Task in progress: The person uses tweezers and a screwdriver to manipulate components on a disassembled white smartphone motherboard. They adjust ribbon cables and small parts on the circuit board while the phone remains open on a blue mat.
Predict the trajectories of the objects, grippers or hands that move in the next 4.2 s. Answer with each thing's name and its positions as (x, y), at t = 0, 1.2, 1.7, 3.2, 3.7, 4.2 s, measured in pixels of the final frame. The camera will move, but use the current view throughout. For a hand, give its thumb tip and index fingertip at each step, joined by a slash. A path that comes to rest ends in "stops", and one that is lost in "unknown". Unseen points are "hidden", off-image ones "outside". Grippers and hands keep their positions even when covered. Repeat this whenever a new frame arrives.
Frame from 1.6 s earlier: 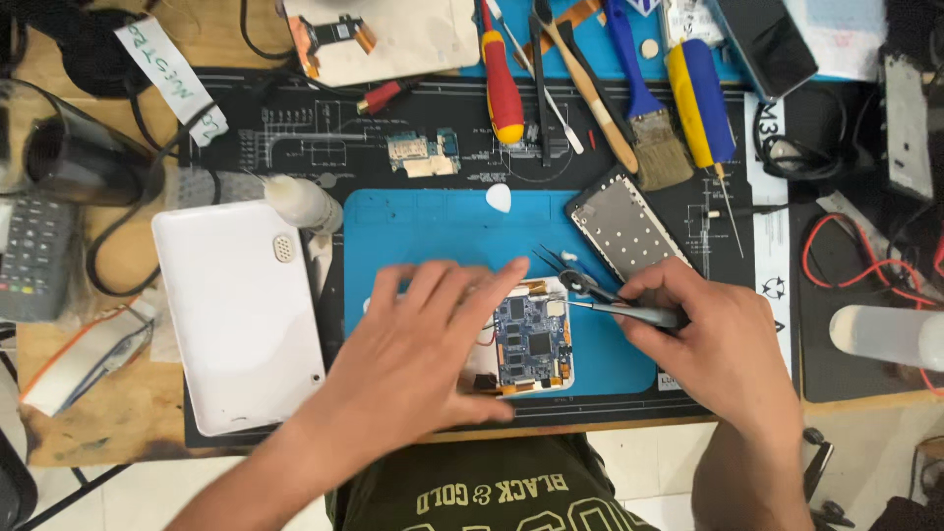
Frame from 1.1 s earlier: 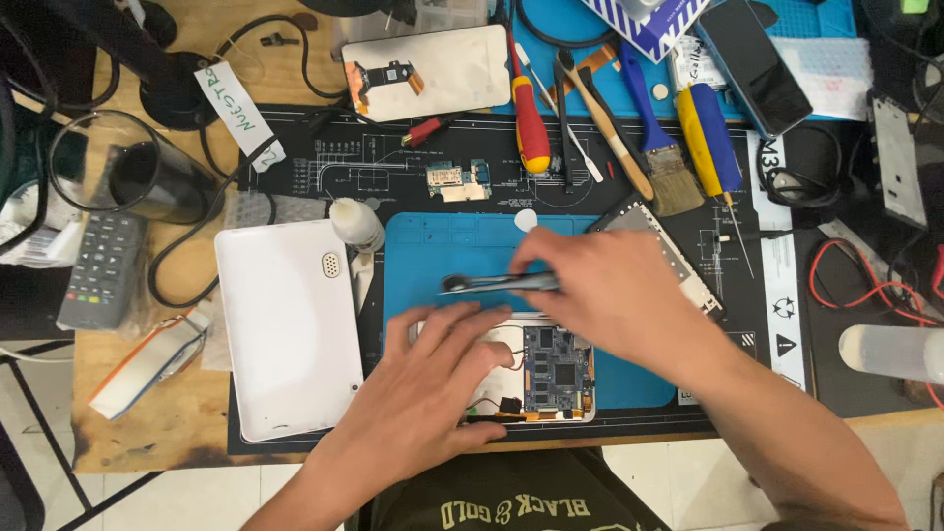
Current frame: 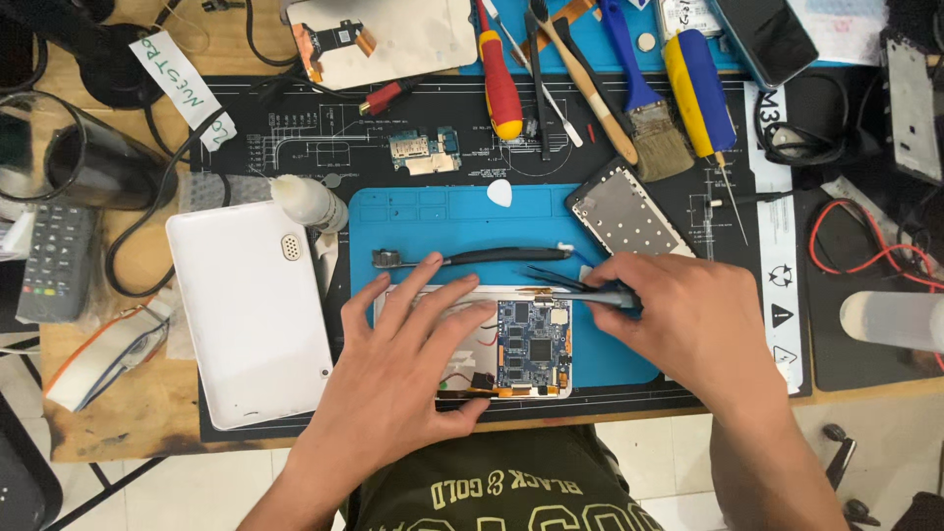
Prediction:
grey precision screwdriver: (608, 298) (597, 306) (581, 308) (611, 366) (610, 371) (610, 378)
black tweezers: (575, 283) (498, 305) (468, 346) (471, 385) stops
left hand: (485, 410)/(484, 320) (433, 322)/(452, 301) (457, 363)/(445, 356) (500, 391)/(481, 389) stops
right hand: (603, 311)/(600, 288) (557, 316)/(566, 314) (548, 325)/(554, 340) (615, 358)/(610, 374) (615, 356)/(596, 378) (607, 363)/(592, 381)

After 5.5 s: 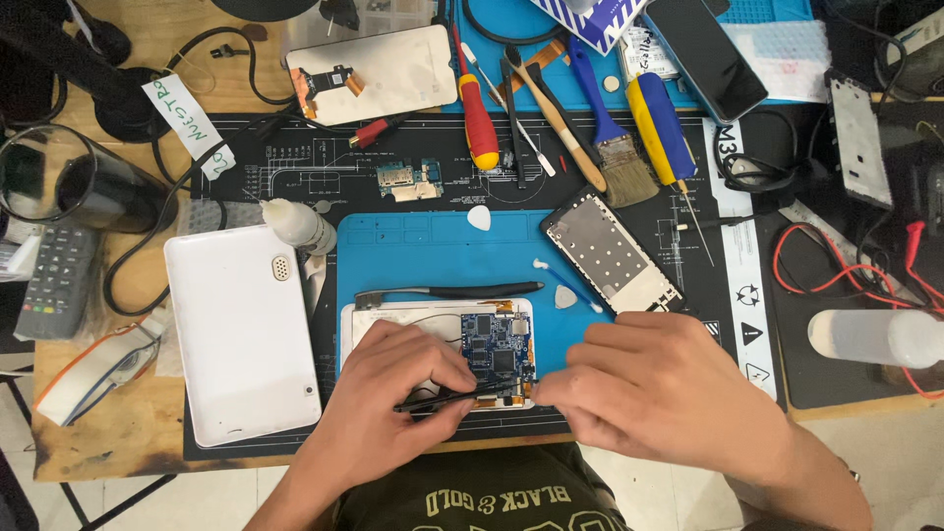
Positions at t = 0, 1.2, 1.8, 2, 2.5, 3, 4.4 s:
right hand: (563, 384)/(554, 399) (578, 370)/(564, 385) (582, 367)/(570, 385) (580, 371)/(566, 386) (578, 369)/(570, 381) (583, 365)/(570, 380) (586, 364)/(570, 384)

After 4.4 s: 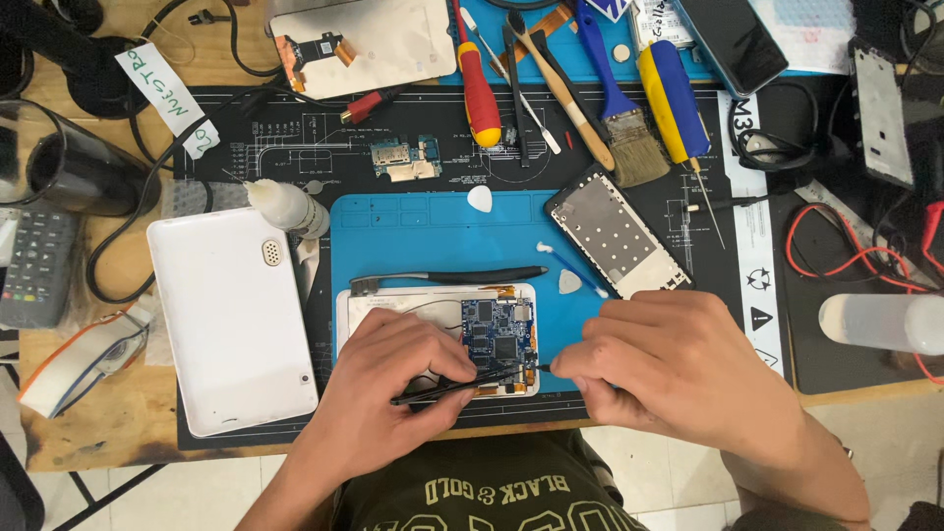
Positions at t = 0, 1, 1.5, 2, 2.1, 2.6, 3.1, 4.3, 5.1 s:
right hand: (593, 353)/(576, 374) (605, 349)/(581, 376) (600, 348)/(578, 373) (602, 358)/(580, 377) (599, 368)/(577, 381) (601, 353)/(594, 378) (603, 354)/(599, 380) (601, 354)/(594, 379) (608, 360)/(598, 389)

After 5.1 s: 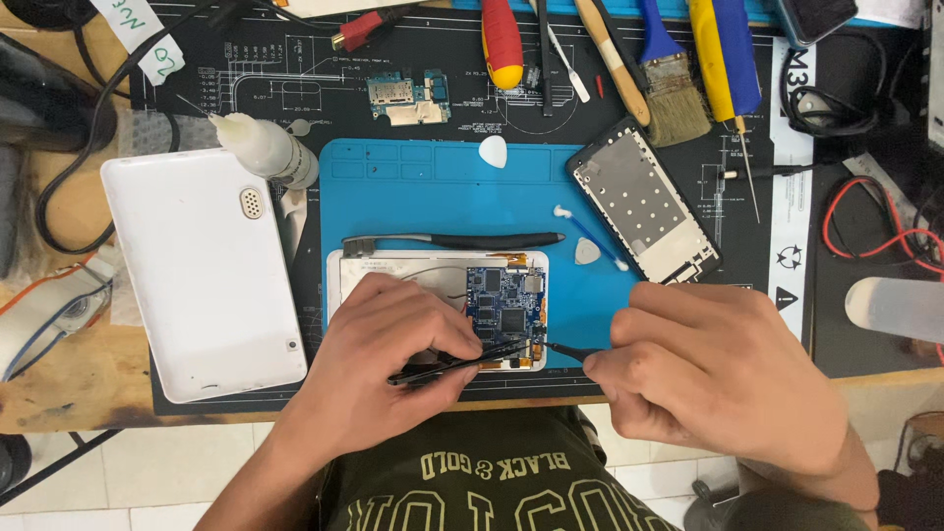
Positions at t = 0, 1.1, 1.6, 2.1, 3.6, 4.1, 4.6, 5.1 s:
black tweezers: (456, 364) (456, 363) (456, 364) (456, 365) (457, 341) (464, 348) (478, 349) (482, 346)
left hand: (483, 373)/(465, 366) (484, 373)/(464, 366) (482, 374)/(465, 367) (480, 374)/(463, 368) (472, 351)/(468, 332) (469, 349)/(472, 336) (485, 356)/(483, 339) (489, 353)/(484, 342)
right hand: (632, 345)/(621, 376) (629, 344)/(620, 372) (619, 374)/(603, 381) (578, 393)/(600, 368) (569, 376)/(599, 358) (567, 367)/(608, 358) (587, 348)/(594, 353) (580, 358)/(594, 349)

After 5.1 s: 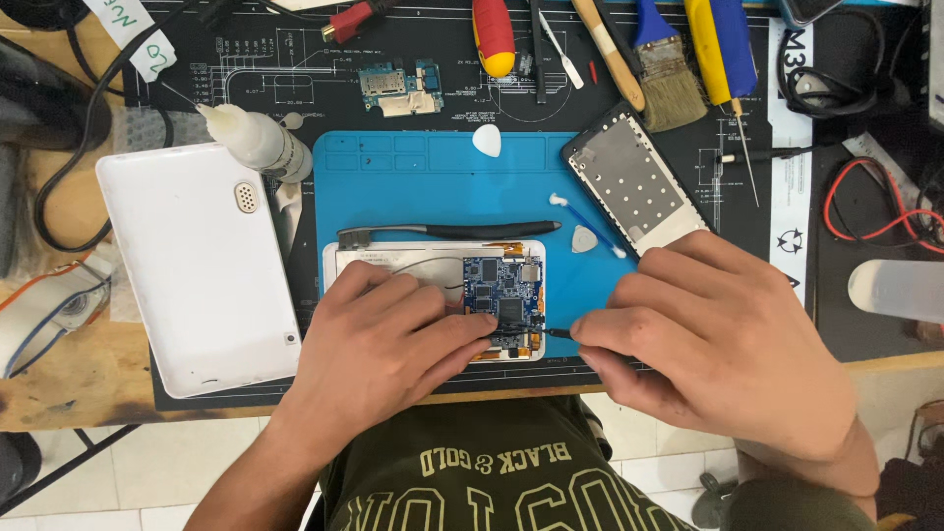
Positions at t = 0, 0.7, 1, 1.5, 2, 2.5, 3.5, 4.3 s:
grey precision screwdriver: (605, 342) (602, 341) (601, 341) (606, 344) (608, 340) (612, 341) (624, 317) (647, 290)
black tweezers: (481, 335) (482, 338) (482, 339) (482, 340) (482, 340) (482, 338) (476, 337) (452, 318)
left hand: (489, 342)/(483, 331) (489, 343)/(481, 331) (489, 343)/(481, 334) (489, 344)/(481, 335) (488, 344)/(482, 334) (487, 343)/(481, 336) (484, 336)/(476, 334) (459, 319)/(454, 318)
right hand: (578, 343)/(592, 334) (580, 334)/(586, 330) (582, 336)/(589, 336) (601, 339)/(589, 340) (563, 384)/(593, 323) (578, 357)/(598, 334) (611, 336)/(624, 319) (651, 309)/(665, 287)

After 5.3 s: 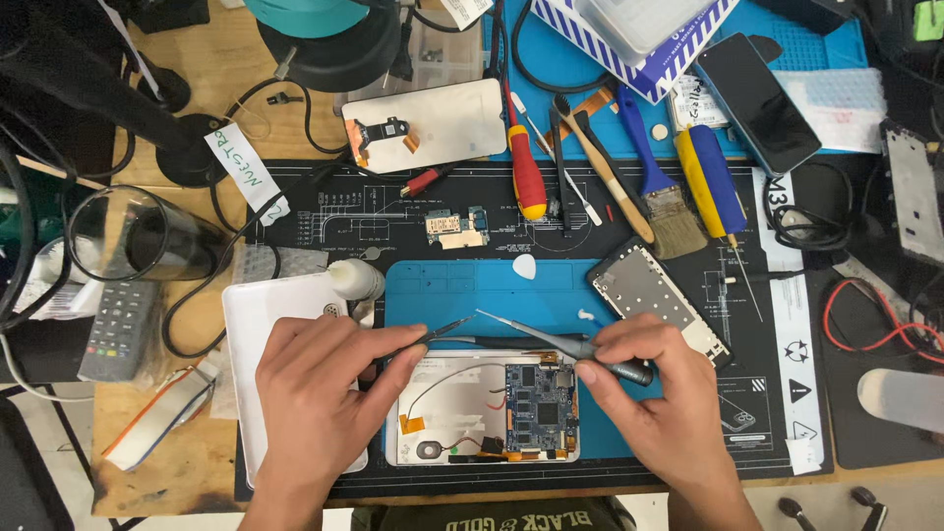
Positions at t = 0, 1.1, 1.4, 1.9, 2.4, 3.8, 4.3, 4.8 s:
grey precision screwdriver: (578, 347) (570, 329) (571, 330) (569, 330) (573, 326) (691, 384) (668, 381) (643, 366)
black tweezers: (416, 341) (415, 331) (416, 333) (418, 329) (409, 325) (487, 388) (482, 367) (480, 367)
left hand: (422, 348)/(420, 341) (423, 337)/(417, 324) (427, 339)/(421, 325) (424, 338)/(420, 326) (423, 331)/(415, 318) (491, 398)/(486, 387) (469, 382)/(467, 372) (466, 382)/(459, 369)
right hand: (584, 374)/(608, 365) (581, 352)/(590, 338) (579, 353)/(586, 341) (581, 353)/(588, 339) (586, 351)/(590, 337) (694, 416)/(690, 377) (657, 399)/(713, 385) (622, 390)/(669, 360)

